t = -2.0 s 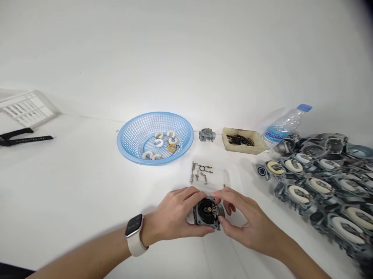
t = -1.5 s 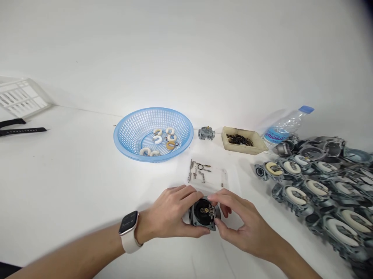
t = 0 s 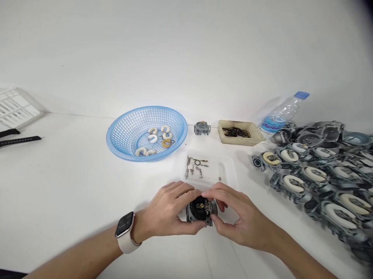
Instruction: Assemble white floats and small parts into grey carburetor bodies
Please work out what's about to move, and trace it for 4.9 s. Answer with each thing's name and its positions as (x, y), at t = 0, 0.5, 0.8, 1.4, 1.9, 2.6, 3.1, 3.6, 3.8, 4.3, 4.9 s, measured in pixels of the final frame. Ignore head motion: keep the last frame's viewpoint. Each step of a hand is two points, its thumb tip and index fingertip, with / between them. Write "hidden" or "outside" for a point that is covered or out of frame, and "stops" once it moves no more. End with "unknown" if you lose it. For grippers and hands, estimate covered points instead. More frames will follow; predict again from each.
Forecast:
right hand: (217, 214)/(201, 197) (217, 213)/(200, 198) (217, 213)/(200, 196) (217, 213)/(200, 197) (217, 218)/(201, 198) (217, 213)/(202, 193) (217, 219)/(201, 196) (218, 217)/(202, 192) stops

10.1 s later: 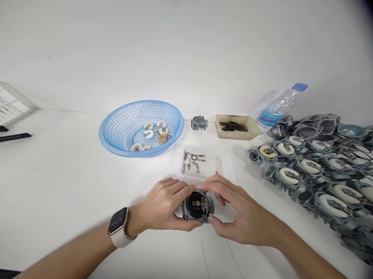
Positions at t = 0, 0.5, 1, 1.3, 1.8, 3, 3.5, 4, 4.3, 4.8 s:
grey carburetor body: (198, 206) (197, 206) (198, 206) (198, 206) (198, 205) outside (22, 149) (177, 204) (198, 207) (204, 201)
left hand: (202, 223)/(199, 193) (201, 224)/(199, 193) (201, 223)/(198, 194) (201, 223)/(199, 193) (198, 230)/(197, 191) outside (42, 145)/(29, 137) (176, 236)/(189, 204) (208, 239)/(215, 197) (210, 232)/(205, 188)
right hand: (214, 212)/(197, 188) (216, 210)/(200, 187) (214, 213)/(196, 191) (215, 211)/(197, 190) (205, 222)/(194, 189) unknown

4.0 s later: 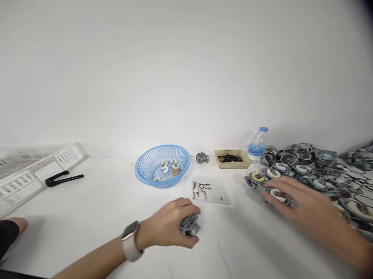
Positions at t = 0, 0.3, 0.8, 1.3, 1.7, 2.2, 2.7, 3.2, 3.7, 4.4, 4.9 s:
grey carburetor body: (190, 226) (209, 232) (213, 226) (207, 227) (201, 225) (198, 224) (196, 224) (196, 227) (203, 226) (205, 230) (207, 235)
white horseshoe-shaped float: (165, 169) (165, 169) (165, 169) (163, 170) (190, 177) (213, 216) (199, 218) (196, 217) (201, 215) (203, 219) (202, 227)
left hand: (191, 243)/(198, 217) (217, 253)/(217, 214) (217, 244)/(210, 209) (210, 252)/(207, 207) (195, 246)/(202, 203) (191, 234)/(197, 205) (191, 241)/(181, 220) (186, 234)/(190, 209) (199, 243)/(203, 208) (202, 241)/(199, 227) (202, 249)/(202, 221)
right hand: (258, 190)/(258, 187) (220, 197)/(220, 195) (169, 163)/(170, 160) (161, 174)/(161, 170) (190, 181)/(188, 181) (215, 222)/(206, 210) (198, 224)/(192, 215) (204, 231)/(186, 220) (212, 237)/(197, 207) (210, 228)/(199, 224) (216, 247)/(209, 218)

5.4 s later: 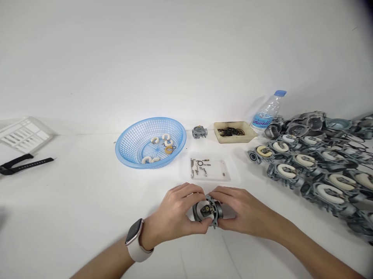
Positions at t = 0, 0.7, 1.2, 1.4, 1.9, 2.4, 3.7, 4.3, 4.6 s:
small metal hinge pin: hidden hidden hidden hidden hidden hidden (224, 205) (211, 197) (211, 196)
left hand: (209, 220)/(209, 202) (212, 220)/(209, 203) (215, 227)/(207, 202) (215, 227)/(207, 201) (216, 227)/(206, 202) (215, 226)/(206, 201) (213, 225)/(213, 201) (211, 219)/(214, 200) (211, 219)/(213, 201)
right hand: (219, 217)/(211, 206) (222, 216)/(213, 200) (202, 169)/(195, 171) (203, 169)/(196, 172) (202, 168)/(199, 172) (215, 164)/(209, 166) (230, 203)/(228, 207) (213, 198)/(212, 197) (213, 197)/(212, 197)

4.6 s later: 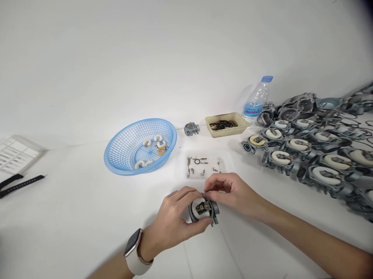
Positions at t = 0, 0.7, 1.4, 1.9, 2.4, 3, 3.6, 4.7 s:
left hand: (207, 218)/(208, 199) (208, 217)/(208, 201) (211, 225)/(205, 196) stops
right hand: (207, 195)/(207, 195) (211, 199)/(205, 198) (218, 213)/(205, 200) (221, 216)/(202, 199) (219, 215)/(201, 201) (219, 214)/(200, 200) stops

